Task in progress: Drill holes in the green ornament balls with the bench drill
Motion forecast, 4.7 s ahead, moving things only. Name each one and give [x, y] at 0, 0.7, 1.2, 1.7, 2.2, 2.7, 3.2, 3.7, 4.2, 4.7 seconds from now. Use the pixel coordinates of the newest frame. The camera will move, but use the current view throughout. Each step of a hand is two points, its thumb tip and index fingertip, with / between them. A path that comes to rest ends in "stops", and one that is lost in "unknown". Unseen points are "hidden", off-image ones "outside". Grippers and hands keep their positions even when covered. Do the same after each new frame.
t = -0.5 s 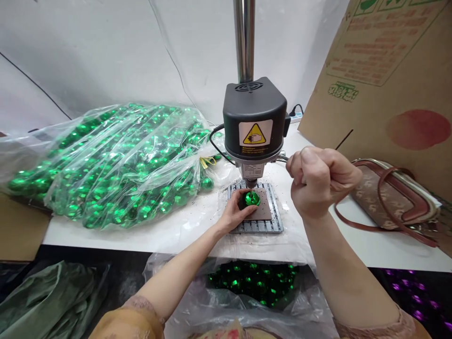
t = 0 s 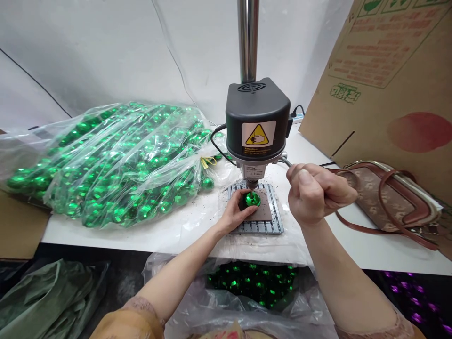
shiny green ornament ball: [252, 200] [252, 199] [249, 203] [231, 219] [234, 210] [251, 198] stops
bench drill feed lever: [291, 166] [291, 169] [295, 144] [293, 146] [294, 144] [295, 144] [295, 143] [294, 144] [294, 151] [289, 167]
left hand: [257, 207]/[250, 192] [257, 207]/[250, 192] [256, 210]/[245, 195] [241, 228]/[224, 218] [235, 211]/[229, 204] [257, 206]/[248, 190] [260, 207]/[251, 191] [256, 205]/[249, 191] [259, 207]/[251, 191] [259, 208]/[251, 192]
right hand: [299, 174]/[313, 197] [291, 185]/[306, 206] [298, 103]/[315, 132] [302, 106]/[310, 134] [303, 103]/[309, 135] [303, 98]/[312, 132] [304, 99]/[313, 134] [304, 100]/[314, 133] [307, 113]/[315, 150] [298, 179]/[313, 201]

